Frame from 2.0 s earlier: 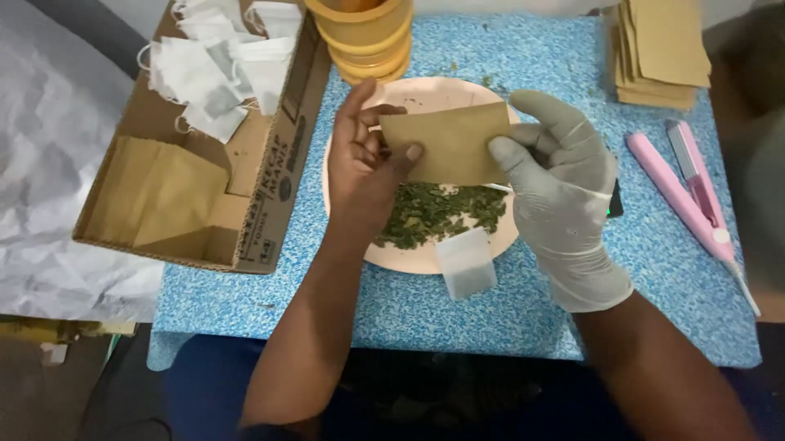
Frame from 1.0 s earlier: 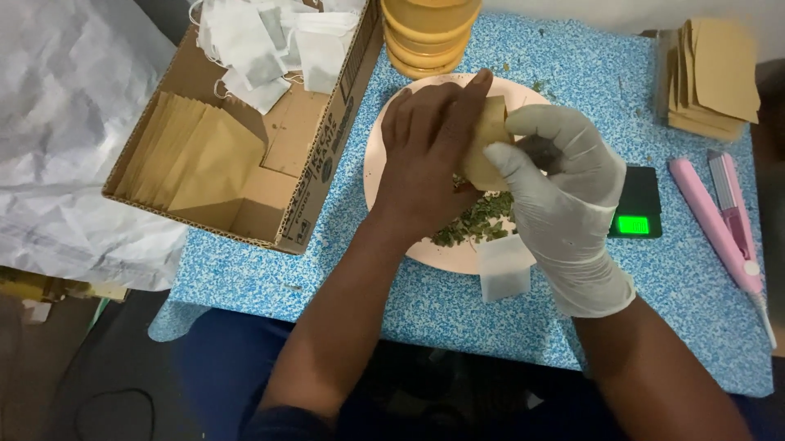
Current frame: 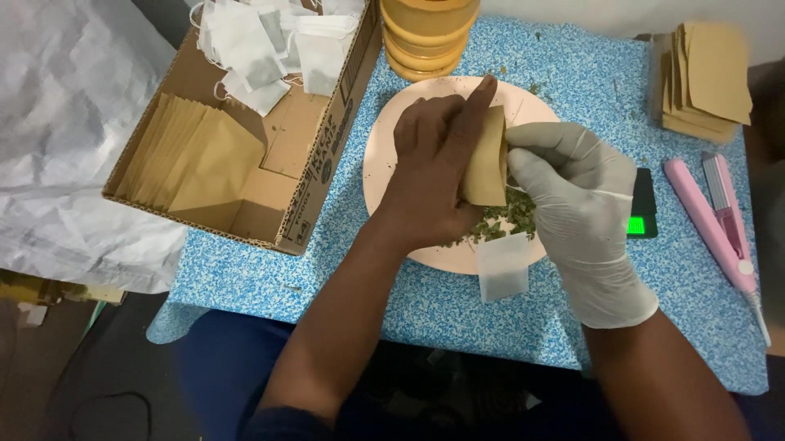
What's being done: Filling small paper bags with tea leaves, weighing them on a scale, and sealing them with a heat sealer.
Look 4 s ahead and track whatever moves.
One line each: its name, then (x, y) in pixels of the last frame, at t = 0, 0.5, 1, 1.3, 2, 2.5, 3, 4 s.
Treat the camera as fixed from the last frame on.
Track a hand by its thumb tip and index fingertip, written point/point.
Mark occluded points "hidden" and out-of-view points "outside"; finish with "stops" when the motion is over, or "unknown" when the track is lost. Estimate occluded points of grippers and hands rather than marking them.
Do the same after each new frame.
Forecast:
brown paper pouch: (486, 157) (486, 159) (478, 176) (485, 163) (486, 154) (485, 156) (484, 194) (488, 203)
left hand: (480, 201)/(485, 92) (478, 207)/(489, 91) (473, 214)/(517, 118) (453, 179)/(495, 132) (447, 169)/(477, 136) (418, 165)/(457, 114) (485, 235)/(542, 156) (495, 247)/(547, 152)
right hand: (515, 158)/(509, 136) (515, 158)/(504, 146) (485, 168)/(502, 169) (504, 159)/(507, 160) (493, 183)/(518, 170) (502, 174)/(514, 162) (538, 167)/(524, 181) (530, 209)/(537, 236)

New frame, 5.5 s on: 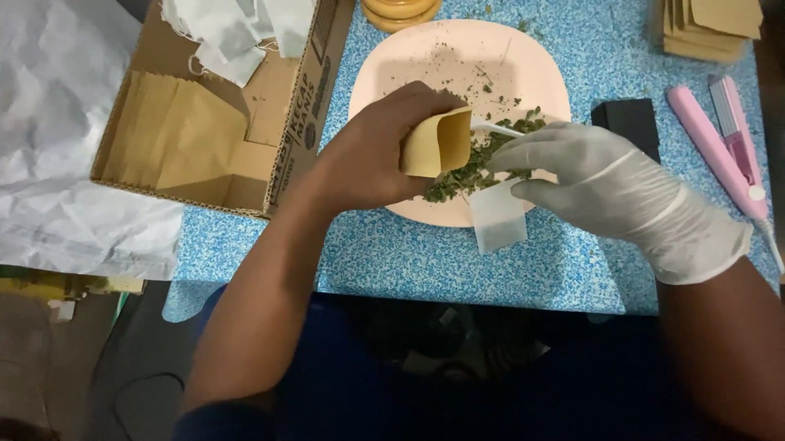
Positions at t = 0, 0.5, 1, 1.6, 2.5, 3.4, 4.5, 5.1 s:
brown paper pouch: (434, 145) (435, 150) (458, 186) (444, 202) (445, 198) (449, 197) (454, 202) (459, 202)
white tea bag: (498, 217) (512, 206) (561, 138) (515, 162) (471, 193) hidden hidden hidden
left hand: (431, 178)/(461, 103) (446, 188)/(466, 119) (462, 244)/(512, 178) (455, 252)/(517, 186) (466, 245)/(497, 197) (457, 237)/(512, 169) (453, 238)/(512, 166) (455, 232)/(511, 164)
right hand: (517, 185)/(492, 162) (528, 191)/(514, 185) (621, 108)/(593, 90) (545, 137)/(539, 120) (499, 169)/(481, 174) (478, 215)/(477, 209) (464, 212)/(489, 215) (497, 195)/(511, 227)

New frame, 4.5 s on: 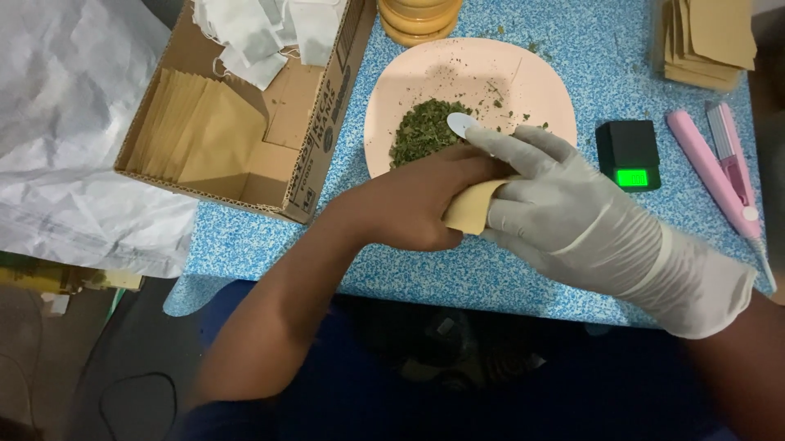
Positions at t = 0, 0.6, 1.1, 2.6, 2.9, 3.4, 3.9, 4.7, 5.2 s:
brown paper pouch: (471, 206) (475, 207) (474, 196) (471, 165) (486, 164) (500, 171) (498, 152) (477, 151) (508, 179)
left hand: (468, 240)/(527, 175) (470, 234)/(527, 172) (458, 226)/(517, 155) (470, 196)/(499, 113) (490, 184)/(520, 139) (495, 185)/(506, 156) (517, 184)/(481, 92) (504, 189)/(458, 80) (491, 228)/(524, 126)
right hand: (480, 216)/(503, 220) (511, 202)/(523, 233) (492, 207)/(524, 223) (612, 172)/(606, 139) (556, 188)/(560, 142) (530, 182)/(538, 162) (521, 170)/(534, 160) (518, 190)/(530, 151) (524, 179)/(534, 184)

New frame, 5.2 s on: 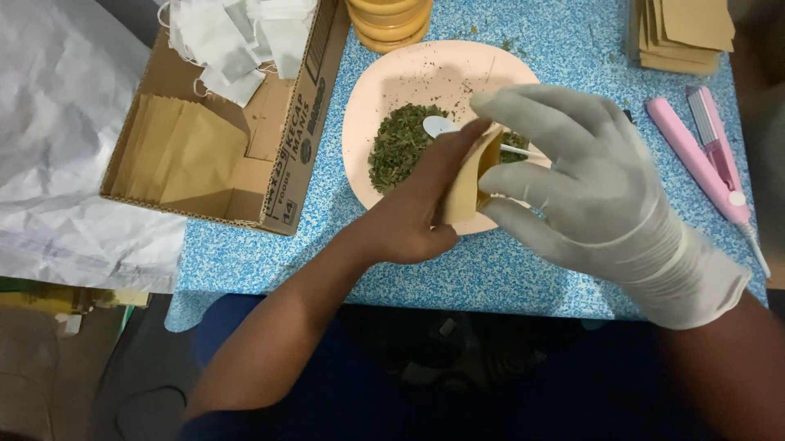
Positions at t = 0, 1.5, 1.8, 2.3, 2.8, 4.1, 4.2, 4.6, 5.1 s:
brown paper pouch: (470, 178) (458, 199) (461, 200) (462, 196) (470, 194) (459, 157) (463, 156) (524, 132) (594, 152)
pink heat sealer: (702, 153) (702, 153) (702, 153) (702, 153) (702, 153) (702, 153) (702, 153) (743, 141) outside
left hand: (461, 227)/(483, 124) (459, 217)/(502, 157) (451, 223)/(503, 166) (445, 223)/(486, 162) (455, 210)/(469, 201) (446, 150)/(441, 161) (450, 145)/(446, 156) (515, 124)/(506, 134) (586, 143)/(566, 153)
right hand: (484, 177)/(491, 182) (474, 204)/(473, 200) (479, 206)/(462, 199) (486, 188)/(492, 180) (493, 171)/(477, 137) (657, 104)/(678, 87) (662, 109)/(713, 115) (675, 163)/(711, 132) (745, 165)/outside

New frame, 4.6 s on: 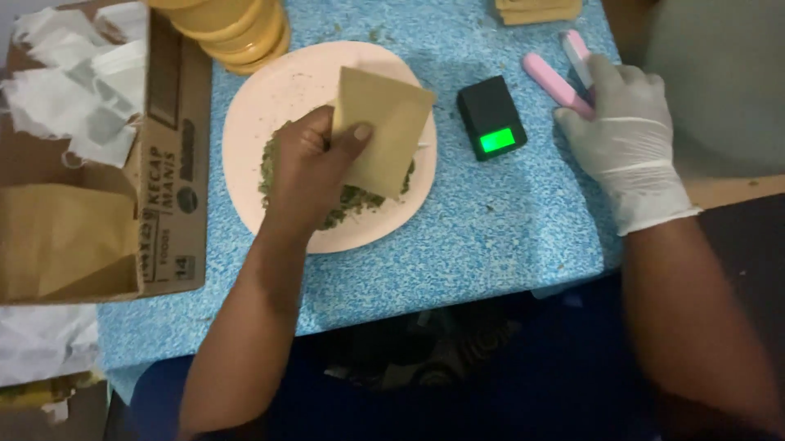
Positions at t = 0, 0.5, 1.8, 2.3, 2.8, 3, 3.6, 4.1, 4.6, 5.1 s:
brown paper pouch: (380, 130) (458, 132) (456, 160) (455, 160) (454, 160) (453, 159) (452, 150) (439, 139) stops
pink heat sealer: (577, 92) (654, 27) (510, 104) (508, 105) (508, 105) (508, 105) (487, 102) (447, 113) (418, 118) (408, 121)
left hand: (365, 125)/(366, 136) (442, 127)/(437, 137) (443, 153)/(438, 155) (442, 153)/(439, 156) (442, 153)/(438, 155) (442, 152)/(435, 159) (438, 149)/(441, 138) (421, 147)/(424, 129) stops
right hand: (564, 115)/(589, 75) (581, 118)/(614, 30) (499, 160)/(509, 107) (498, 160)/(508, 107) (498, 160)/(507, 108) (498, 159)/(507, 109) (496, 144)/(507, 109) (487, 140)/(498, 110) stops

